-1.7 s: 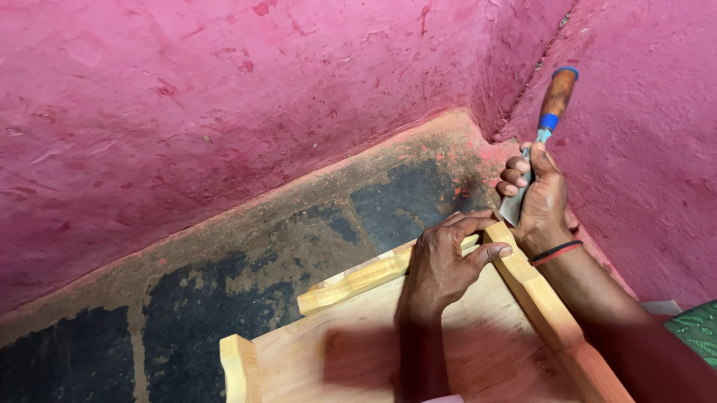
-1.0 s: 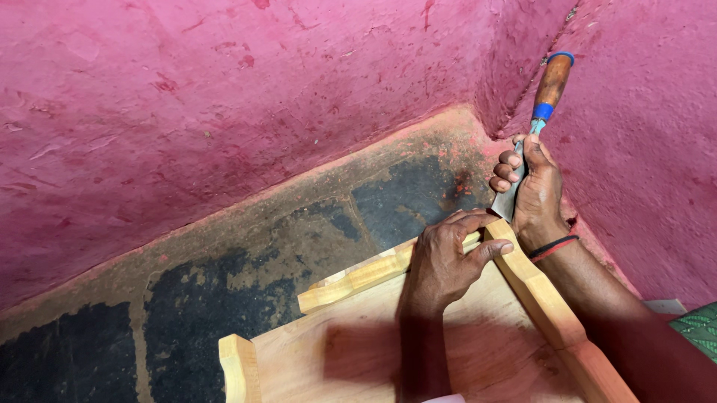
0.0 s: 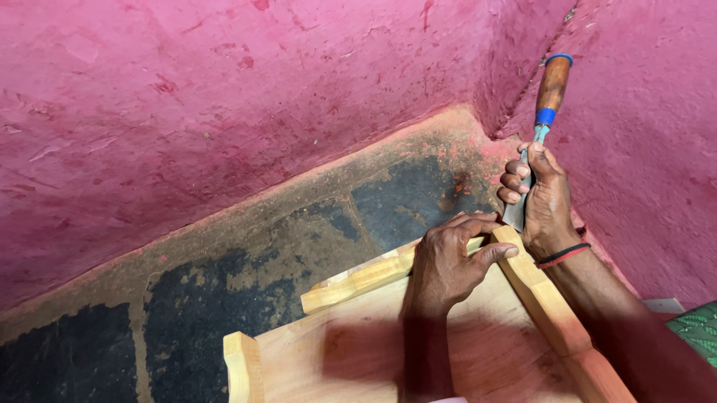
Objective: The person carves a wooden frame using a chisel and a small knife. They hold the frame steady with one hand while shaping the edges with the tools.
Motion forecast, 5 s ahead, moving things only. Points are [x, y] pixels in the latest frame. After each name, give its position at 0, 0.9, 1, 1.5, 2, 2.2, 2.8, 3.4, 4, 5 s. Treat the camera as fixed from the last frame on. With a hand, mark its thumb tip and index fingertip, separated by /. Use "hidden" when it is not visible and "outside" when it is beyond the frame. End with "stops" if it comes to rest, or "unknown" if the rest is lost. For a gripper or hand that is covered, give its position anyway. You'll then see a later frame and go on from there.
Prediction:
chisel with wooden handle and blue collar: [539, 137] [549, 147] [545, 143] [536, 139] [539, 138] [539, 138] [537, 136] [534, 142] [551, 135] [527, 129]
left hand: [518, 252]/[499, 231] [523, 258]/[496, 223] [523, 258]/[498, 225] [518, 249]/[501, 223] [519, 246]/[498, 219] [520, 247]/[500, 221] [519, 246]/[501, 219] [518, 243]/[506, 216] [514, 241]/[501, 216] [507, 239]/[492, 218]
right hand: [540, 143]/[526, 149] [553, 151]/[538, 157] [550, 146]/[534, 153] [538, 140]/[523, 148] [542, 139]/[526, 149] [540, 139]/[525, 149] [540, 142]/[525, 150] [538, 148]/[523, 156] [554, 139]/[539, 145] [529, 138]/[518, 149]

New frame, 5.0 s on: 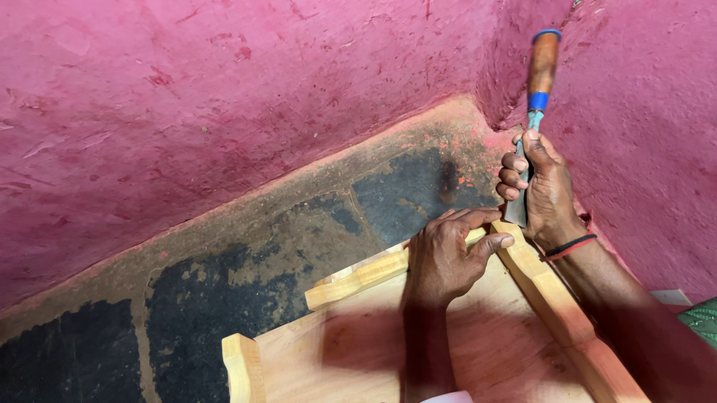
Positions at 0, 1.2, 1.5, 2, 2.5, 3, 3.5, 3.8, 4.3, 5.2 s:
chisel with wooden handle and blue collar: [533, 123] [535, 130] [535, 134] [562, 131] [545, 132] [574, 125] [559, 128] [549, 131] [551, 127] [575, 130]
right hand: [536, 133]/[523, 145] [538, 136]/[526, 148] [543, 145]/[528, 156] [559, 134]/[546, 152] [524, 160]/[529, 163] [555, 138]/[553, 149] [544, 133]/[544, 150] [532, 140]/[535, 149] [536, 139]/[537, 150] [557, 143]/[551, 144]

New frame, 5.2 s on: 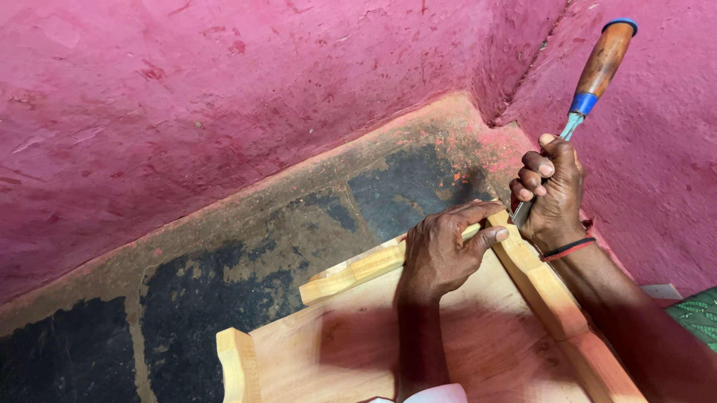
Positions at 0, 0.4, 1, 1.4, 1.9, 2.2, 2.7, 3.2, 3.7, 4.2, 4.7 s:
chisel with wooden handle and blue collar: [572, 124] [565, 123] [578, 104] [574, 123] [578, 120] [576, 119] [558, 127] [579, 129] [568, 122] [556, 135] [547, 142]
right hand: [554, 137]/[548, 139] [545, 139]/[546, 145] [558, 122]/[561, 139] [552, 134]/[559, 151] [545, 141]/[553, 150] [540, 145]/[548, 151] [531, 148]/[538, 153] [553, 143]/[551, 150] [545, 147]/[542, 156] [534, 149]/[531, 152] [521, 163]/[522, 165]

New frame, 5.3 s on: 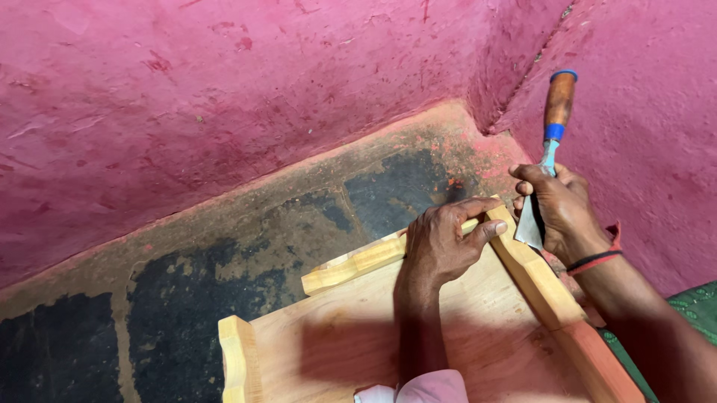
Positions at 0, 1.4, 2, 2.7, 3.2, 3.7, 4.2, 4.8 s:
chisel with wooden handle and blue collar: [549, 156] [678, 271] [679, 254] [703, 279] [693, 285] [707, 267] [657, 330] outside
wooden frame with carved rails: [435, 311] [437, 317] [438, 319] [435, 320] [437, 324] [445, 322] [439, 322] [447, 336]
left hand: [505, 226]/[495, 203] [509, 230]/[498, 207] [509, 231]/[498, 208] [490, 216]/[490, 208] [492, 215]/[494, 204] [494, 214]/[497, 205] [491, 214]/[492, 206] [544, 252]/[501, 214]
right hand: [520, 169]/[529, 172] [641, 282]/[610, 245] [625, 270]/[599, 249] [598, 273]/[582, 255] [597, 274]/[575, 251] [604, 273]/[582, 251] [566, 285]/[560, 256] [690, 269]/[673, 253]

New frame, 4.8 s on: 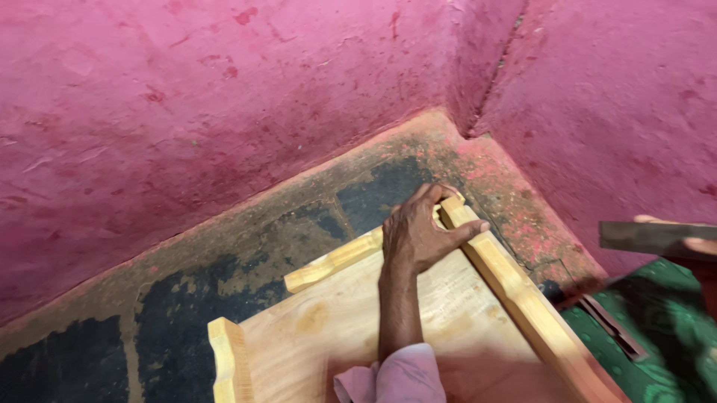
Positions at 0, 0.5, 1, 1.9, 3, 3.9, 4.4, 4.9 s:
chisel with wooden handle and blue collar: [672, 238] outside outside [685, 326] stops
small piece of sandpaper: hidden hidden hidden [499, 252] [472, 225] [472, 227] [468, 211] [463, 224]
wooden frame with carved rails: [409, 311] [419, 328] [438, 338] [433, 336] [423, 326] [415, 321] [422, 314] [409, 321]
left hand: [484, 228]/[450, 200] [490, 212]/[466, 188] [488, 216]/[482, 195] [483, 230]/[492, 219] [477, 228]/[452, 211] [469, 220]/[449, 213] stops
right hand: [634, 236]/[621, 224] [698, 341]/[691, 329] [680, 313]/[694, 303] [520, 250]/[507, 248] [491, 227]/[487, 226] [483, 228]/[481, 225] [478, 222]/[477, 222] [477, 228]/[476, 229]

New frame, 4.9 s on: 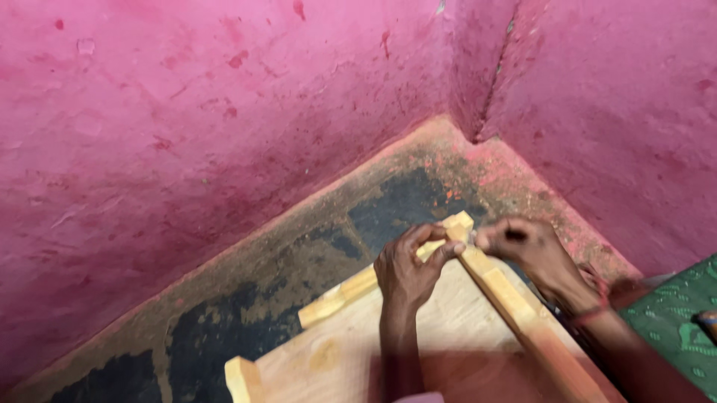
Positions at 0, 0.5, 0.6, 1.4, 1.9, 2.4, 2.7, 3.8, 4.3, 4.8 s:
small piece of sandpaper: [473, 237] [479, 234] [463, 222] [468, 229] [457, 212] [468, 224] [472, 226] [462, 217] [451, 223] [474, 223]
wooden frame with carved rails: [422, 348] [432, 345] [431, 346] [430, 349] [434, 345] [432, 345] [433, 347] [440, 344] [427, 348] [439, 343]
right hand: [487, 240]/[487, 241] [483, 231]/[480, 228] [481, 228]/[478, 228] [470, 218]/[474, 223] [474, 210]/[476, 216] [472, 217]/[472, 222] [471, 219]/[473, 223] [468, 221]/[473, 224] [470, 220]/[473, 225] [475, 218]/[475, 221]

